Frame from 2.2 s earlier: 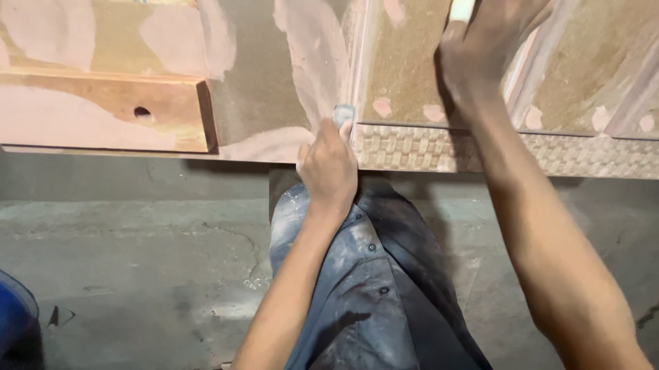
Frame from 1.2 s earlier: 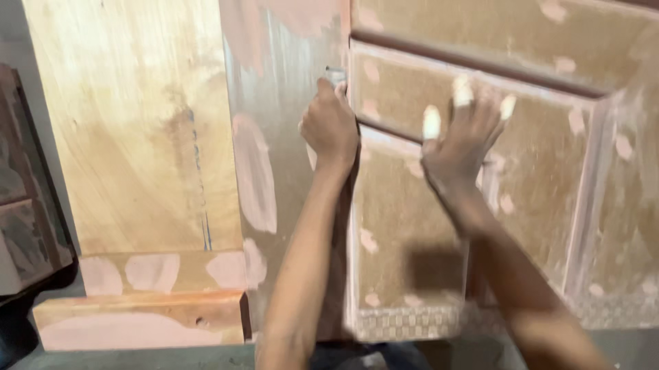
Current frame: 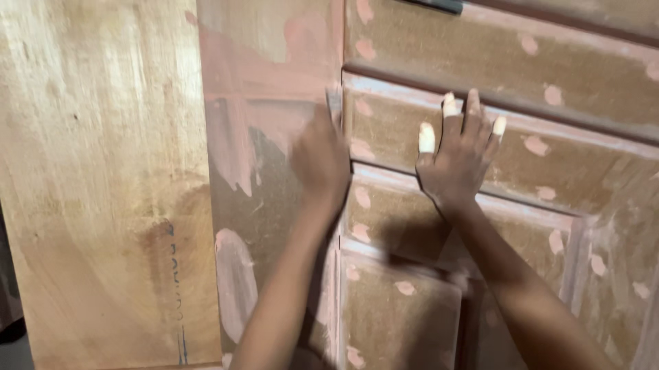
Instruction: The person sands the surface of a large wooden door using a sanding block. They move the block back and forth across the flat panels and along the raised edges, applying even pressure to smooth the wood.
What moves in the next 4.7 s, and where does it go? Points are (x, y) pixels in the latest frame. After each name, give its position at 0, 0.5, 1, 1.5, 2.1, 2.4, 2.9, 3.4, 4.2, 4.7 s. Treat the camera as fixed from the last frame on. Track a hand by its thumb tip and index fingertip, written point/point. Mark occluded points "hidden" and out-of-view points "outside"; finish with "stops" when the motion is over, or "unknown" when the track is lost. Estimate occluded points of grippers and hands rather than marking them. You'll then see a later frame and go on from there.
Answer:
folded grey sandpaper block: (334, 103) (331, 22) outside outside (329, 2) (330, 6) (332, 13) (338, 83) (337, 132) (337, 95)
left hand: (334, 114)/(327, 113) (326, 29)/(322, 33) outside (322, 3)/(319, 11) outside outside (330, 18)/(324, 20) (335, 86)/(330, 89) (330, 130)/(330, 134) (329, 98)/(327, 94)
right hand: (427, 131)/(452, 96) (422, 133)/(446, 98) (424, 128)/(446, 94) (423, 128)/(448, 92) (425, 128)/(450, 94) (424, 129)/(450, 93) (423, 130)/(446, 91) (424, 126)/(447, 92) (427, 138)/(445, 98) (431, 148)/(446, 107)

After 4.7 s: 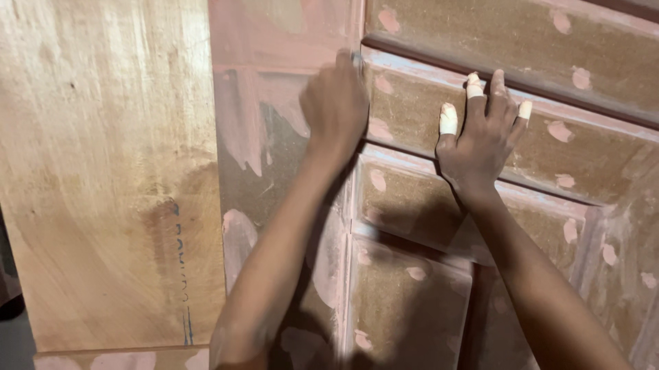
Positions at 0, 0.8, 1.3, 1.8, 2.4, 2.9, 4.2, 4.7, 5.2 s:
folded grey sandpaper block: (357, 62) (356, 65) (355, 94) (329, 119) (370, 62) (370, 59) (374, 56) hidden hidden
left hand: (349, 64)/(345, 59) (348, 70)/(346, 77) (338, 113)/(343, 107) (329, 137)/(324, 136) (367, 97)/(364, 50) (372, 102)/(363, 55) (389, 99)/(369, 47) unknown
right hand: (454, 125)/(475, 80) (451, 130)/(473, 83) (449, 117)/(472, 79) (453, 121)/(473, 80) (457, 116)/(476, 81) (454, 111)/(475, 76) (448, 113)/(469, 69) (449, 108)/(471, 66) (447, 98)/(479, 56)

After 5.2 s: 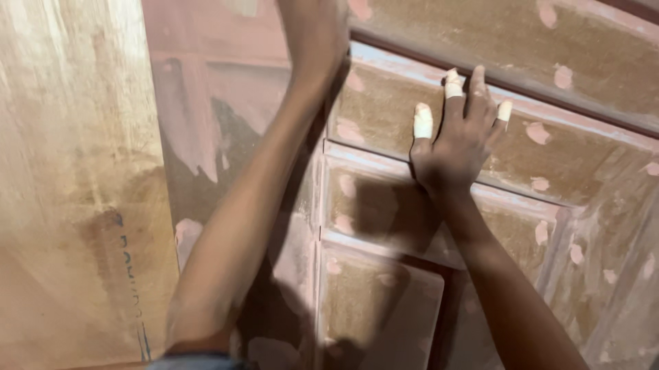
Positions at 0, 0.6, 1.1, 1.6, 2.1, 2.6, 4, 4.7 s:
folded grey sandpaper block: hidden hidden (374, 8) (381, 8) outside hidden (301, 97) (328, 44)
left hand: outside/(322, 2) outside outside (382, 5)/outside outside unknown

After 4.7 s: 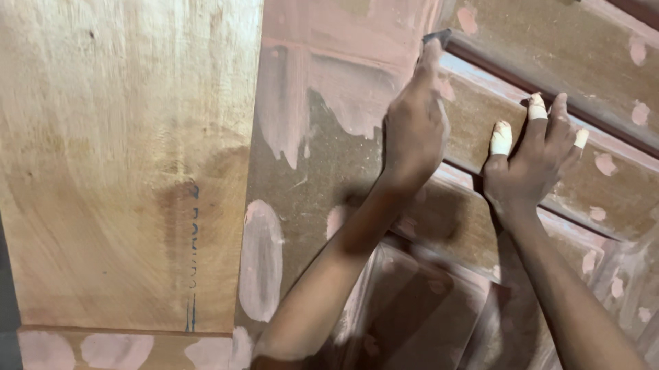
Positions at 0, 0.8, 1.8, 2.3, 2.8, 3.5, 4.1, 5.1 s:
folded grey sandpaper block: (436, 43) hidden (442, 118) (411, 254) (380, 360) outside outside outside
left hand: (424, 102)/(425, 50) (461, 49)/outside (417, 159)/(447, 105) (389, 297)/(410, 261) outside/(381, 369) outside outside outside/(360, 361)
right hand: (505, 132)/(534, 106) (505, 140)/(542, 108) (503, 144)/(540, 110) (538, 149)/(564, 110) unknown

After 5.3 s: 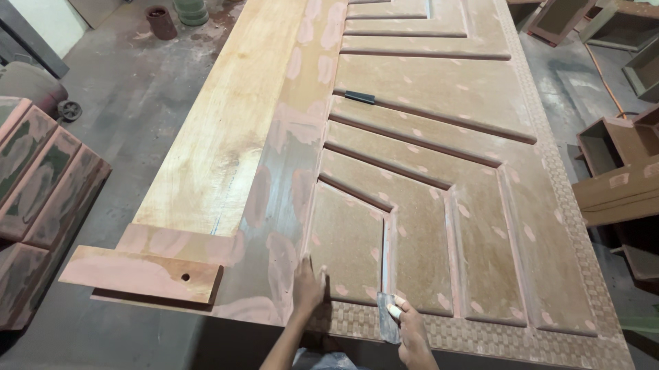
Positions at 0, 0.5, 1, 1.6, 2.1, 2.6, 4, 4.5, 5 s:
folded grey sandpaper block: (388, 318) (359, 303) (314, 232) (351, 80) (355, 75) hidden (353, 78) (350, 69) (362, 64)
left hand: (323, 268)/(306, 254) (343, 285)/(338, 275) (310, 222)/(310, 219) (348, 79)/(346, 82) (356, 70)/(351, 70) unknown
right hand: (390, 308)/(382, 297) (364, 292)/(366, 279) (316, 218)/(317, 207) (400, 81)/(417, 76) (399, 86)/(415, 82) (403, 89)/(415, 82) stops

